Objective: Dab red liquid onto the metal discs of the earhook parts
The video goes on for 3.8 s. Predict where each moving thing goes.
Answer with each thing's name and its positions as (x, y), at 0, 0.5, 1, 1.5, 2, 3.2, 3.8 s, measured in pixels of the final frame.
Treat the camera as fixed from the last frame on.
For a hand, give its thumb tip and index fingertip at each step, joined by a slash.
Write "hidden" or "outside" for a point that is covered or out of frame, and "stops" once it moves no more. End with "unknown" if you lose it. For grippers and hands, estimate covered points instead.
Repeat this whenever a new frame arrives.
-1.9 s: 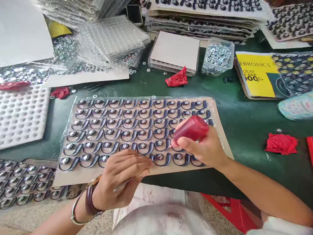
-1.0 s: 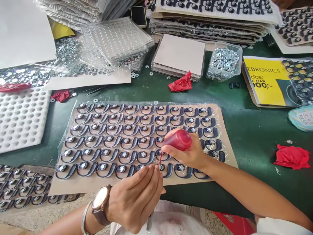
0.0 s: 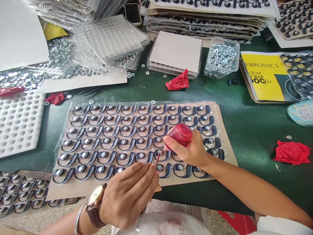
red squeeze bottle: (179, 135) (179, 136) (176, 142) (195, 125) (172, 123) (173, 119) (173, 121)
thin red-tipped metal tool: (149, 191) (146, 186) (134, 179) (141, 180) (149, 167) (149, 165) (140, 156)
left hand: (155, 187)/(159, 177) (150, 182)/(157, 173) (143, 170)/(154, 168) (145, 176)/(157, 171) (155, 165)/(158, 156) (152, 164)/(159, 155) (145, 152)/(155, 146)
right hand: (164, 140)/(169, 148) (165, 142)/(169, 149) (160, 154)/(165, 148) (184, 134)/(181, 130) (159, 134)/(162, 126) (159, 126)/(164, 129) (159, 128)/(164, 133)

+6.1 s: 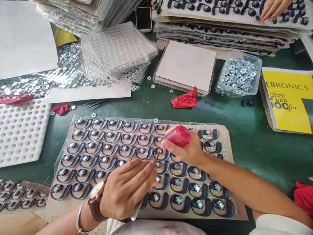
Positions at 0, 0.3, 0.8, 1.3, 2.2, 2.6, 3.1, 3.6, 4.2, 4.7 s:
red squeeze bottle: (177, 136) (175, 138) (178, 136) (177, 136) (177, 142) (192, 133) (175, 123) (174, 125) (177, 122) (177, 123)
thin red-tipped metal tool: (147, 185) (147, 185) (146, 185) (140, 179) (131, 165) (136, 172) (145, 169) (152, 171) (151, 171) (147, 167)
left hand: (149, 184)/(158, 173) (150, 184)/(158, 173) (149, 183)/(157, 173) (141, 175)/(155, 169) (143, 160)/(152, 158) (142, 167)/(153, 166) (151, 167)/(157, 157) (155, 173)/(160, 160) (153, 170)/(159, 160) (150, 165)/(158, 156)
right hand: (162, 144)/(167, 141) (160, 146)/(165, 144) (163, 142)/(167, 141) (164, 141)/(169, 148) (161, 153)/(166, 147) (190, 146)/(185, 147) (162, 129)/(164, 129) (159, 132)/(164, 129) (163, 127)/(167, 128) (164, 125)/(168, 133)

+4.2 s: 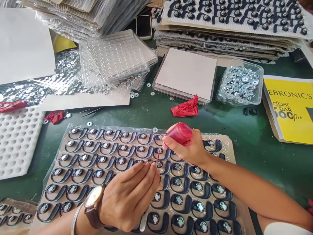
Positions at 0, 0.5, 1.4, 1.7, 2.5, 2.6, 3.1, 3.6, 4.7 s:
red squeeze bottle: (179, 134) (179, 135) (176, 140) (191, 130) (178, 121) (176, 122) (177, 123) (179, 121) (177, 120)
thin red-tipped metal tool: (151, 191) (146, 187) (134, 165) (134, 171) (153, 169) (155, 170) (156, 170) (155, 170) (152, 169)
left hand: (153, 190)/(159, 177) (149, 185)/(158, 173) (142, 160)/(151, 160) (142, 166)/(154, 165) (154, 170)/(161, 159) (157, 174)/(162, 162) (160, 171)/(163, 161) (157, 174)/(163, 161) (154, 171)/(162, 159)
right hand: (164, 140)/(167, 140) (164, 138)/(169, 145) (159, 150)/(165, 146) (177, 139)/(177, 141) (165, 128)/(168, 130) (163, 129)/(167, 131) (163, 129)/(166, 129) (166, 126)/(169, 130) (164, 125)/(166, 130)

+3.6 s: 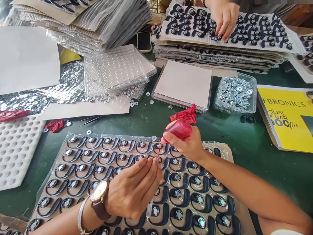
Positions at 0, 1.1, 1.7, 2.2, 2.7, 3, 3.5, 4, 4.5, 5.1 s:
red squeeze bottle: (178, 131) (176, 129) (179, 130) (175, 134) (203, 160) (229, 185) outside outside outside outside
thin red-tipped metal tool: (154, 181) (151, 180) (146, 174) (138, 165) (142, 173) (146, 230) outside outside outside outside
left hand: (156, 186)/(162, 172) (153, 182)/(160, 169) (150, 173)/(159, 166) (141, 162)/(153, 159) (148, 168)/(158, 167) (152, 225)/(164, 218) outside outside outside outside

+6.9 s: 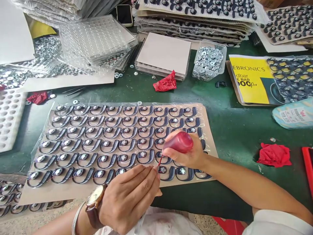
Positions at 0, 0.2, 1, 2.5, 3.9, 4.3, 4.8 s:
red squeeze bottle: (179, 142) (179, 142) (180, 139) (187, 124) (177, 122) stops
thin red-tipped metal tool: (151, 191) (151, 190) (149, 189) (141, 179) (150, 171) (148, 167) (141, 157)
left hand: (156, 188)/(160, 179) (156, 187)/(160, 178) (154, 188)/(159, 179) (145, 175)/(157, 172) (152, 172)/(158, 160) (153, 166)/(159, 157) (145, 153)/(157, 150)
right hand: (163, 153)/(170, 150) (164, 151)/(169, 148) (165, 145)/(170, 146) (176, 135)/(179, 138) (164, 127)/(168, 127) (164, 126)/(168, 132) (165, 127)/(168, 129)

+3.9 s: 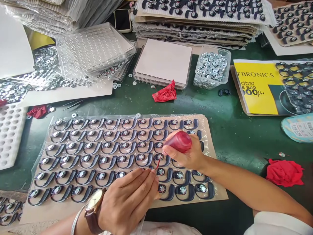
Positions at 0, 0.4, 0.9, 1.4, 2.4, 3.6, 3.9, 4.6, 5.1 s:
red squeeze bottle: (178, 142) (178, 141) (178, 143) (173, 149) (173, 129) (176, 127) (174, 131) (176, 112) (170, 117)
thin red-tipped metal tool: (149, 196) (146, 194) (139, 184) (133, 170) (149, 176) (143, 171) (136, 160) (139, 165) (145, 160)
left hand: (150, 197)/(157, 183) (151, 192)/(158, 180) (143, 179)/(155, 175) (144, 165)/(152, 165) (152, 177)/(157, 166) (150, 167)/(156, 160) (143, 154)/(153, 153) (145, 161)/(152, 155) (152, 160)/(156, 149)
right hand: (164, 148)/(168, 146) (163, 146)/(167, 151) (164, 148)/(168, 148) (160, 165)/(163, 151) (159, 137)/(165, 136) (164, 130)/(168, 138) (160, 139)/(166, 139) (162, 122)/(167, 122) (156, 123)/(162, 123)

